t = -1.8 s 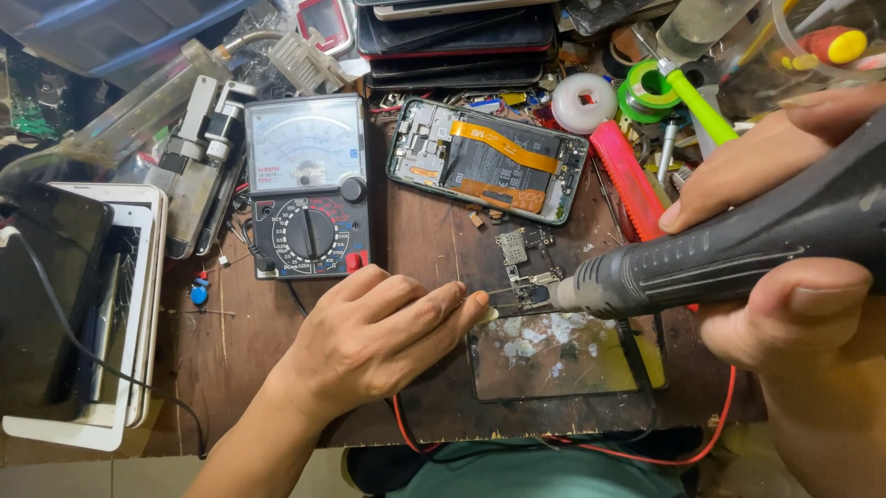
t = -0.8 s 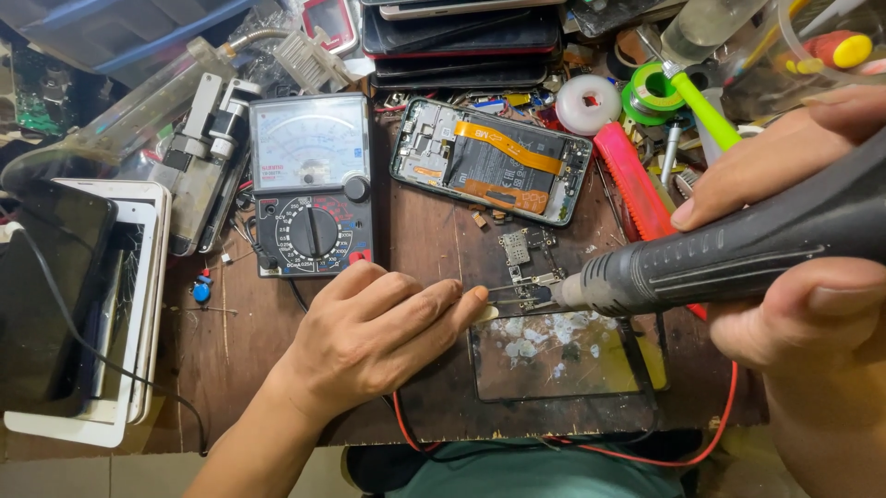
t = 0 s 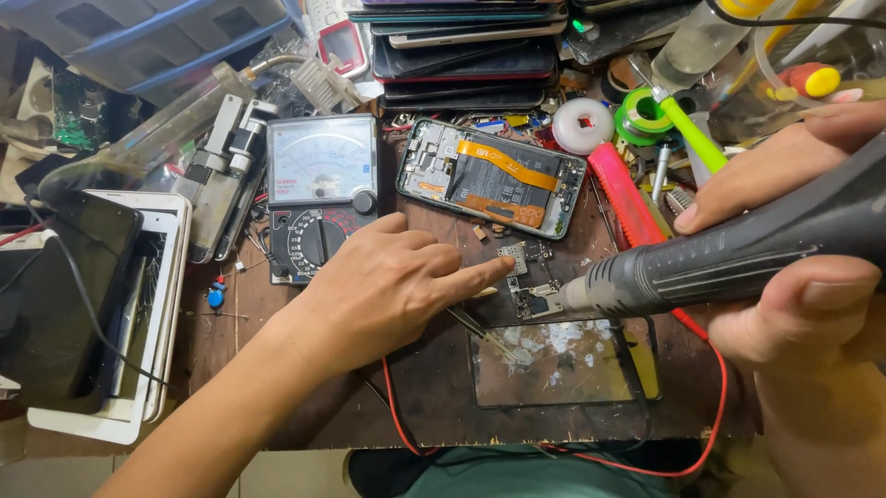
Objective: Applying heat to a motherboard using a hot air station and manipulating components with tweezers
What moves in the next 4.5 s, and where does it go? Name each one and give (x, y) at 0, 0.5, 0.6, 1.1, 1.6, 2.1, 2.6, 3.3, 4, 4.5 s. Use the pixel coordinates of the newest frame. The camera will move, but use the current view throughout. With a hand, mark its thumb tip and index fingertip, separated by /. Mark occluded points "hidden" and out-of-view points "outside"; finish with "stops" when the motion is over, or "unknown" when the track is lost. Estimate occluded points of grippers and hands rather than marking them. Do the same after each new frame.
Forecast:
black hot air gun handpiece: (737, 255) (735, 253) (732, 252) (717, 252) (711, 245) (700, 238) (705, 239) (703, 242) stops
metal tweezers: (471, 325) (494, 315) (496, 316) (491, 337) (488, 292) (486, 274) (490, 270) (493, 273) stops
small phone motherboard: (529, 278) (530, 278) (529, 279) (511, 280) stops
left hand: (449, 277)/(508, 261) (471, 275)/(517, 262) (473, 278)/(515, 263) (473, 295)/(473, 298) (438, 277)/(464, 282) (464, 288)/(487, 279) stops
right hand: (844, 276)/(685, 222) (864, 282)/(704, 225) (869, 285)/(708, 231) (836, 265)/(703, 217) (839, 244)/(705, 212) (810, 242)/(693, 206) (809, 254)/(695, 202) (806, 243)/(695, 205) (820, 252)/(701, 208) (820, 261)/(700, 207)

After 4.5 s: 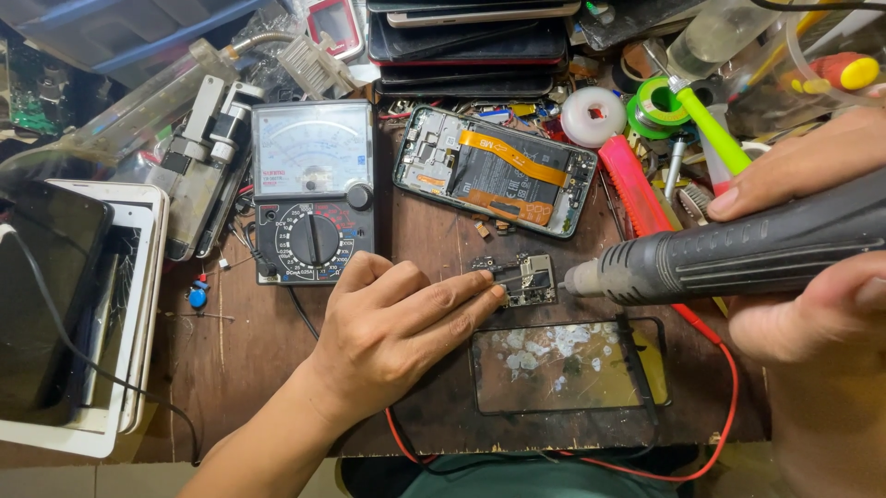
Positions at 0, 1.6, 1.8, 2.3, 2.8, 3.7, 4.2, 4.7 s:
black hot air gun handpiece: (737, 256) (720, 256) (713, 257) (708, 258) (703, 259) (710, 250) (703, 252) (693, 255)
metal tweezers: (504, 279) (503, 276) (500, 277) (493, 279) (487, 296) (473, 302) (460, 281) (456, 278)
small phone motherboard: (516, 281) (516, 281) (516, 281) (516, 281) (507, 285) (493, 268) stops
left hand: (473, 294)/(497, 287) (484, 299)/(501, 283) (484, 299)/(499, 284) (484, 305)/(496, 284) (471, 310)/(491, 298) (447, 299)/(457, 293) (445, 290)/(448, 283) (432, 284)/(448, 283)
right hand: outside/(727, 210) (860, 284)/(739, 208) (863, 285)/(752, 207) unknown

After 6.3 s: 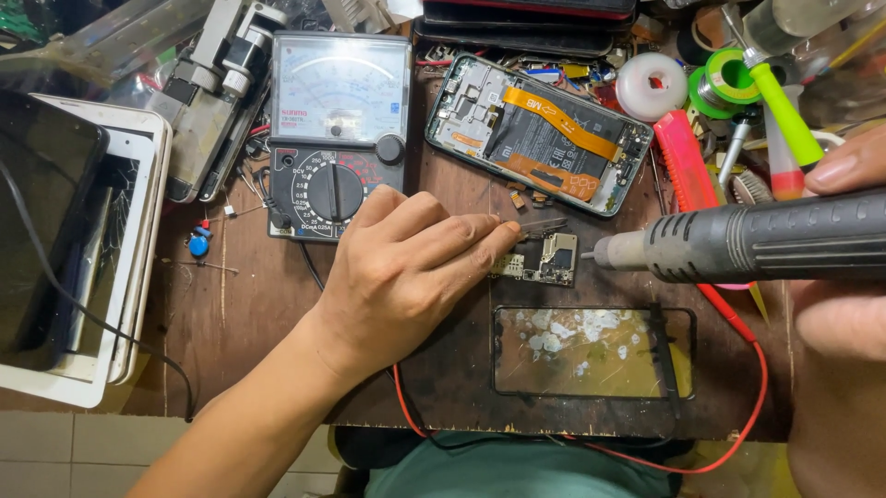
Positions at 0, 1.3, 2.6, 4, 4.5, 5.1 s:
metal tweezers: (526, 228) (529, 268) (533, 264) stops
left hand: (501, 224)/(512, 227) (501, 279)/(513, 272) (507, 281)/(516, 268) (513, 300)/(518, 265) stops
right hand: outside/(828, 182) outside/(818, 199) outside/(814, 195) outside/(806, 201) (873, 287)/(804, 199) outside/(807, 192)

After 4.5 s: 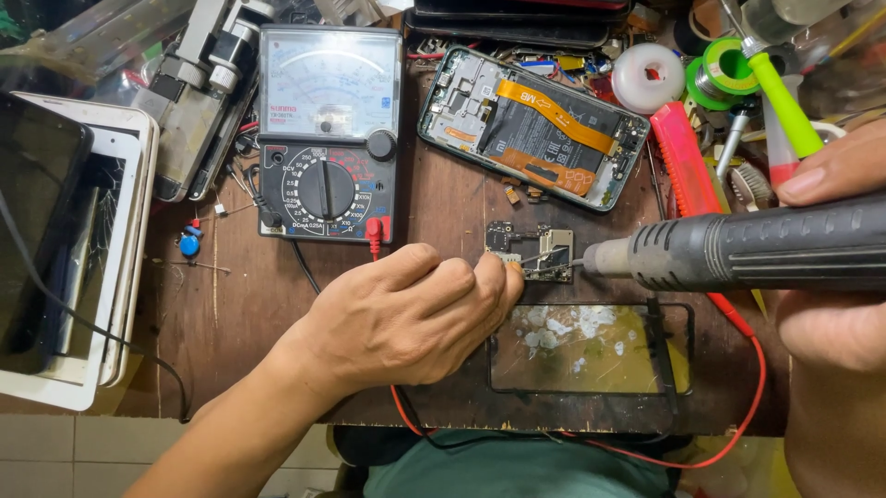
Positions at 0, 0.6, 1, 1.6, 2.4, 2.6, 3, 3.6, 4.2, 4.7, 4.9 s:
right hand: (872, 285)/(802, 195) outside/(805, 187) outside/(817, 187) outside/(816, 185) outside/(807, 190) outside/(808, 188) outside/(811, 188) outside/(805, 193) outside/(813, 186) outside/(820, 191) outside/(820, 189)

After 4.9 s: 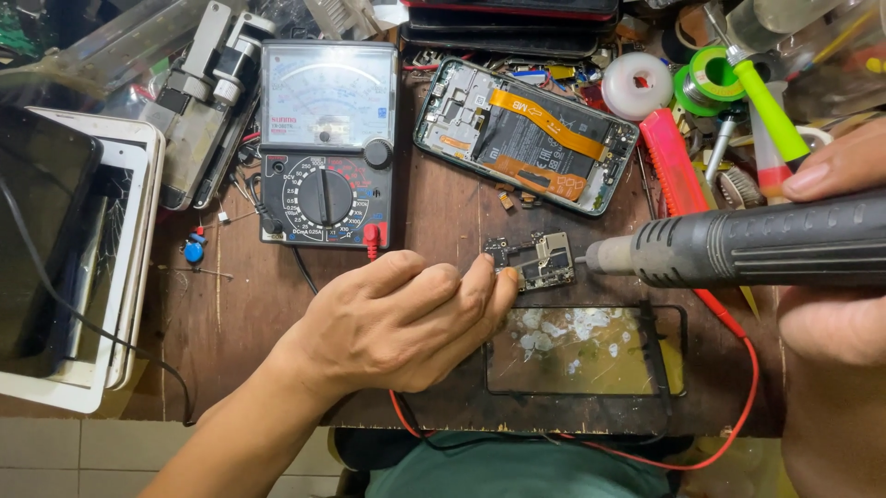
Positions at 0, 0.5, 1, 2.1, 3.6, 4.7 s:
black hot air gun handpiece: (743, 246) (745, 248) (746, 245) (747, 219) stops
metal tweezers: (518, 266) (501, 284) (497, 261) (510, 261) stops
small phone motherboard: (530, 261) (521, 252) stops
left hand: (504, 303)/(512, 271) (476, 295)/(487, 282) (479, 279)/(481, 266) (484, 282)/(495, 273) (488, 284)/(500, 270) (493, 278)/(498, 271)
right hand: outside/(807, 192) outside/(800, 194) outside/(799, 194) outside/(772, 178) outside/(765, 181) outside/(761, 181)

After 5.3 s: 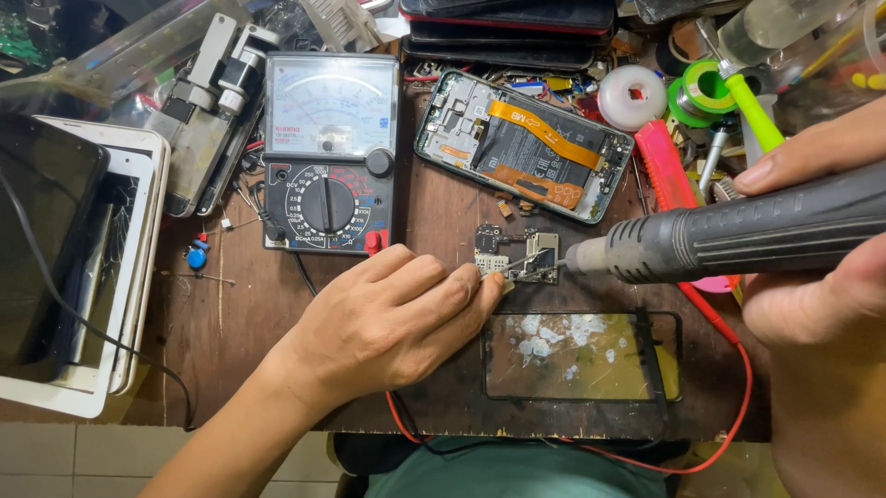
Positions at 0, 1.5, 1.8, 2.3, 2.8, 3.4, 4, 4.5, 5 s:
black hot air gun handpiece: (731, 237) (732, 238) (732, 237) (735, 236) (732, 237) (735, 233) (746, 223) (747, 211) (743, 212)
left hand: (489, 288)/(498, 276) (493, 306)/(508, 271) (498, 312)/(506, 273) (501, 304)/(510, 272) (495, 297)/(508, 273) (504, 309)/(510, 277) (497, 293)/(516, 274) (503, 286)/(514, 270) (498, 281)/(515, 265)
right hand: outside/(758, 193) outside/(766, 194) outside/(768, 192) outside/(771, 192) outside/(773, 193) outside/(777, 192) outside/(775, 187) outside/(762, 173) outside/(767, 172)

